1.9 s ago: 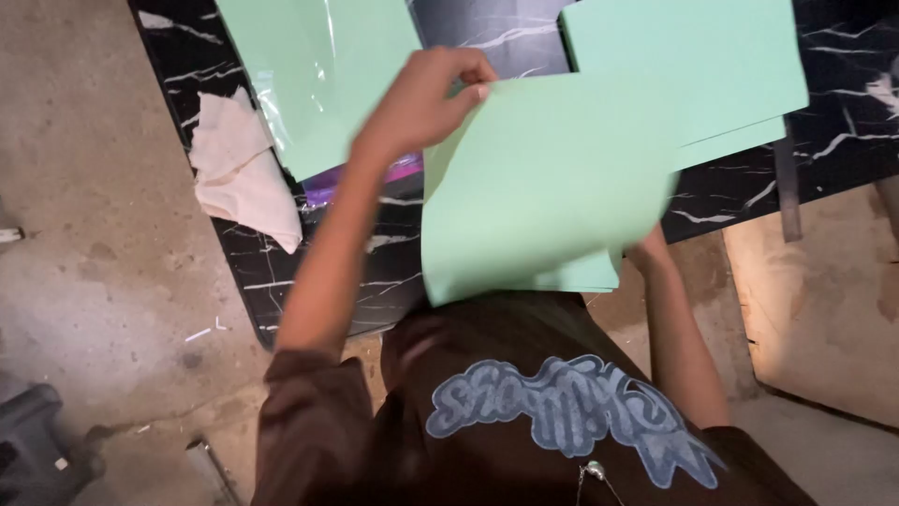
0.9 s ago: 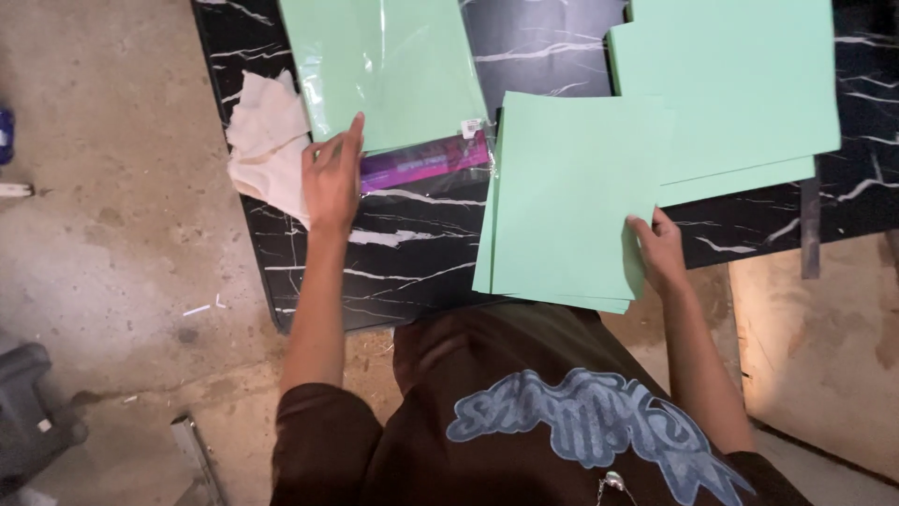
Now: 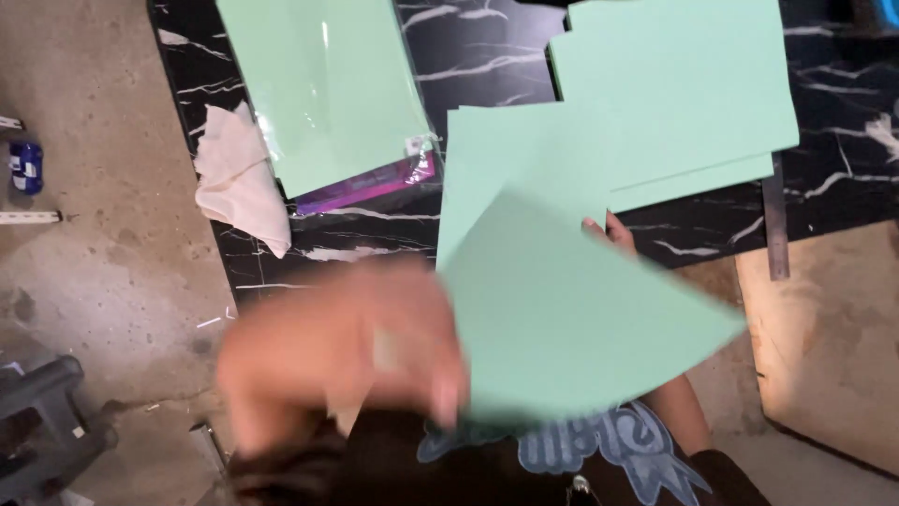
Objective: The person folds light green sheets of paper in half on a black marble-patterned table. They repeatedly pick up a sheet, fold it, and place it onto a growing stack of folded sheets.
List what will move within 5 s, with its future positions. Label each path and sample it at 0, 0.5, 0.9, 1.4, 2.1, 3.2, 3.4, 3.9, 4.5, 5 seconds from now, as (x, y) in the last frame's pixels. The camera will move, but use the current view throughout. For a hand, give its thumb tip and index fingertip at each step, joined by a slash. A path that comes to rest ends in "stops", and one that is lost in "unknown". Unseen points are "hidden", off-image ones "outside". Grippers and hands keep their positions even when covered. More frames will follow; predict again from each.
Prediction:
loose stack of green sheets: (527, 162) (517, 218) (514, 204) (519, 191) (514, 194) (514, 200) (522, 201) (522, 201) (513, 200) (520, 207)
light green paper sheet: (569, 309) (515, 215) hidden hidden hidden hidden hidden hidden hidden hidden
light green paper sheet: hidden hidden (327, 109) (329, 114) (323, 124) (512, 193) (524, 200) hidden hidden hidden
light green paper sheet: hidden hidden hidden hidden hidden hidden hidden (338, 95) (346, 131) (339, 152)
left hand: (453, 383)/(455, 379) (474, 130)/(471, 118) (313, 176)/(314, 186) (327, 192)/(335, 195) (321, 212)/(323, 217) (533, 274)/(534, 263) (472, 244)/(461, 224) (332, 166)/(345, 180) (331, 228)/(322, 218) (399, 240)/(409, 192)

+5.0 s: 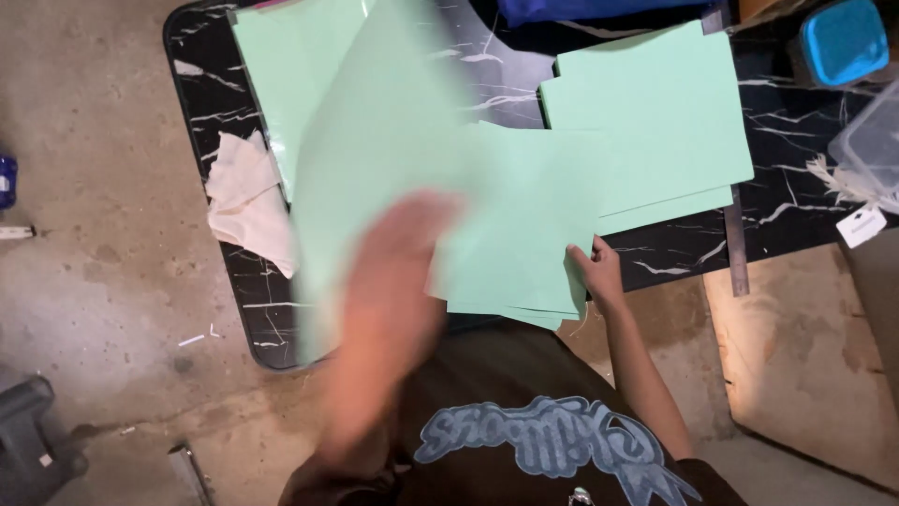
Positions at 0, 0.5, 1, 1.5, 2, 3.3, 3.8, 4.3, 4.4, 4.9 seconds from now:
light green paper sheet: (379, 169) (519, 206) hidden hidden hidden hidden hidden hidden hidden hidden
light green paper sheet: hidden hidden (335, 104) (342, 110) (353, 148) (519, 226) hidden hidden hidden hidden
light green paper sheet: hidden hidden hidden hidden hidden hidden (339, 107) (349, 125) (349, 141) (316, 299)
left hand: (430, 255)/(444, 209) (529, 291)/(547, 278) (335, 190)/(351, 204) (340, 185)/(347, 200) (334, 231)/(341, 256) (534, 289)/(531, 270) (330, 184)/(344, 206) (337, 215)/(337, 209) (330, 236)/(328, 229) (226, 331)/(216, 286)
right hand: (570, 247)/(571, 244) (590, 235)/(576, 245) (573, 242)/(572, 245) (573, 242)/(573, 244) (574, 240)/(573, 241) (569, 246)/(573, 242) (562, 248)/(568, 246) (566, 242)/(568, 244) (566, 240)/(567, 242) (558, 249)/(567, 246)

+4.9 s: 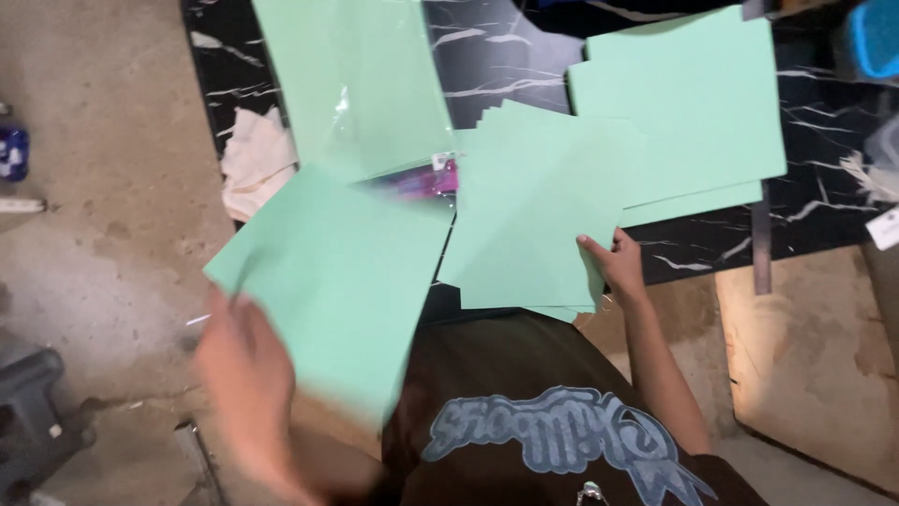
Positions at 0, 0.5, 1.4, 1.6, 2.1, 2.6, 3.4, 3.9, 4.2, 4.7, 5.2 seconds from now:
loose stack of green sheets: (541, 208) (540, 208) (536, 207) (535, 206) (533, 204) (541, 206) (540, 207) (531, 206) (531, 207) (530, 206) (562, 201)
light green paper sheet: (337, 281) (531, 205) hidden hidden hidden hidden hidden hidden hidden hidden hidden
light green paper sheet: hidden hidden (362, 91) (367, 95) (364, 164) (286, 235) (543, 201) hidden hidden hidden hidden
light green paper sheet: hidden hidden hidden hidden hidden hidden hidden (358, 81) (365, 97) (358, 176) (413, 202)
left hand: (247, 309)/(238, 263) (551, 269)/(583, 251) (355, 164)/(367, 171) (353, 173)/(365, 182) (303, 232)/(315, 227) (266, 268)/(259, 240) (534, 251)/(534, 253) (345, 166)/(356, 183) (351, 187)/(355, 186) (287, 243)/(294, 254) (541, 264)/(545, 205)
right hand: (580, 238)/(589, 236) (619, 227)/(604, 244) (600, 229)/(596, 248) (600, 228)/(591, 238) (598, 226)/(590, 238) (603, 227)/(595, 238) (639, 222)/(608, 219) (585, 233)/(586, 233) stops

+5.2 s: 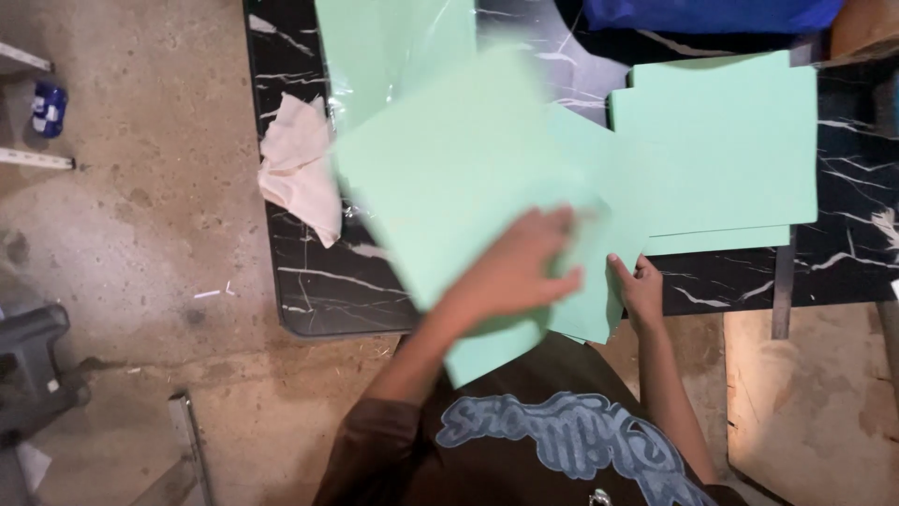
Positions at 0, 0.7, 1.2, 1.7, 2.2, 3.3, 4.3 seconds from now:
loose stack of green sheets: (590, 218) (562, 219) (563, 221) (567, 224) (564, 220) (561, 219) (558, 215)
light green paper sheet: (457, 204) (589, 217) (574, 199) (575, 214) hidden hidden hidden
light green paper sheet: hidden hidden hidden hidden (406, 93) (395, 232) hidden
left hand: (579, 277)/(587, 220) (555, 298)/(568, 278) (535, 287)/(561, 252) (517, 233)/(515, 226) (383, 173)/(392, 181) (411, 223)/(404, 206) (371, 160)/(378, 178)

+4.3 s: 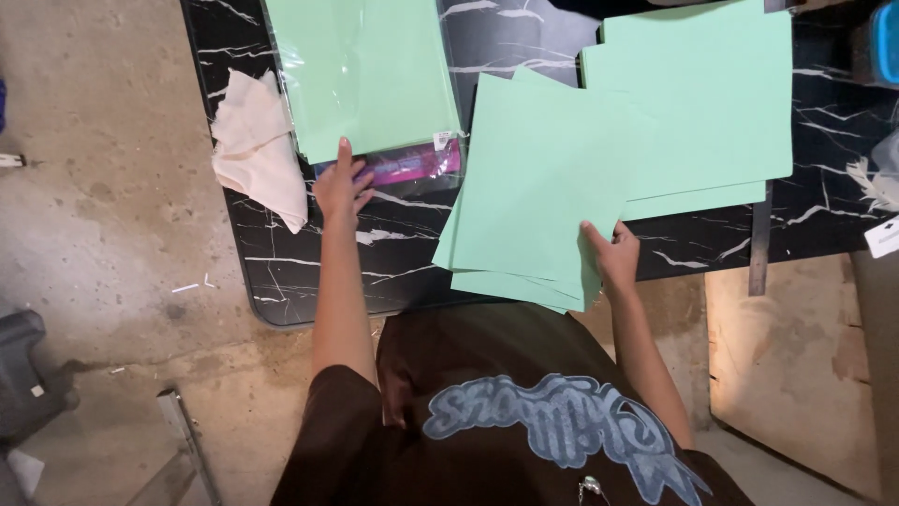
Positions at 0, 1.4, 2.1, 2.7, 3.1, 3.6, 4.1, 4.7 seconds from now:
loose stack of green sheets: (541, 190) (545, 194) (543, 195) (547, 191) (547, 191) (545, 190) (545, 194) (576, 169)
light green paper sheet: (365, 73) (377, 253) (543, 191) hidden hidden hidden hidden hidden
light green paper sheet: hidden hidden hidden (365, 78) (366, 84) (373, 104) (290, 245) (501, 213)
left hand: (343, 141)/(353, 160) (361, 244)/(345, 209) (549, 296)/(577, 286) (352, 150)/(365, 169) (357, 159)/(368, 170) (352, 198)/(351, 197) (179, 265)/(184, 257) (593, 287)/(594, 280)
right hand: (586, 223)/(589, 222) (598, 228)/(592, 229) (605, 216)/(598, 237) (590, 220)/(591, 226) (588, 221)/(591, 225) stops

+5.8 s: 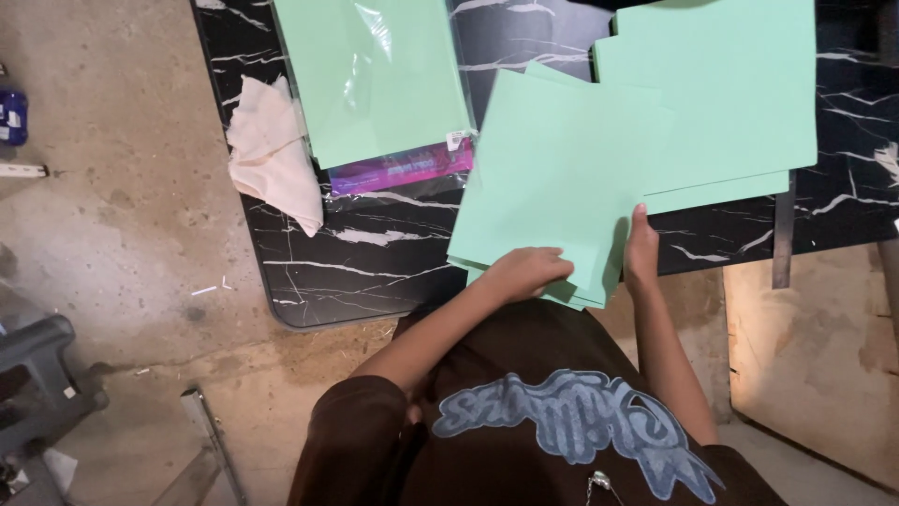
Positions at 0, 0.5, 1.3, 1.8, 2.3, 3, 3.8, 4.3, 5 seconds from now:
loose stack of green sheets: (559, 187) (552, 187) (546, 187) (552, 212) (548, 191) (546, 192) (546, 186) (550, 188) (552, 191)
light green paper sheet: hidden (373, 79) (381, 113) (501, 127) (557, 194) hidden hidden hidden hidden
light green paper sheet: hidden hidden hidden hidden hidden (366, 52) (375, 105) (306, 188) (551, 206)
left hand: (557, 278)/(560, 273) (378, 155)/(378, 161) (365, 198)/(370, 203) (544, 246)/(522, 236) (556, 287)/(539, 278) (356, 139)/(367, 162) (350, 204)/(355, 196) (319, 220)/(317, 206) (552, 259)/(538, 267)
right hand: (639, 209)/(613, 219) (601, 218)/(605, 223) (599, 215)/(601, 217) (595, 217)/(596, 218) (634, 209)/(610, 219) (604, 217)/(600, 223) (602, 214)/(600, 218) (604, 216)/(601, 220) (633, 210)/(613, 224)

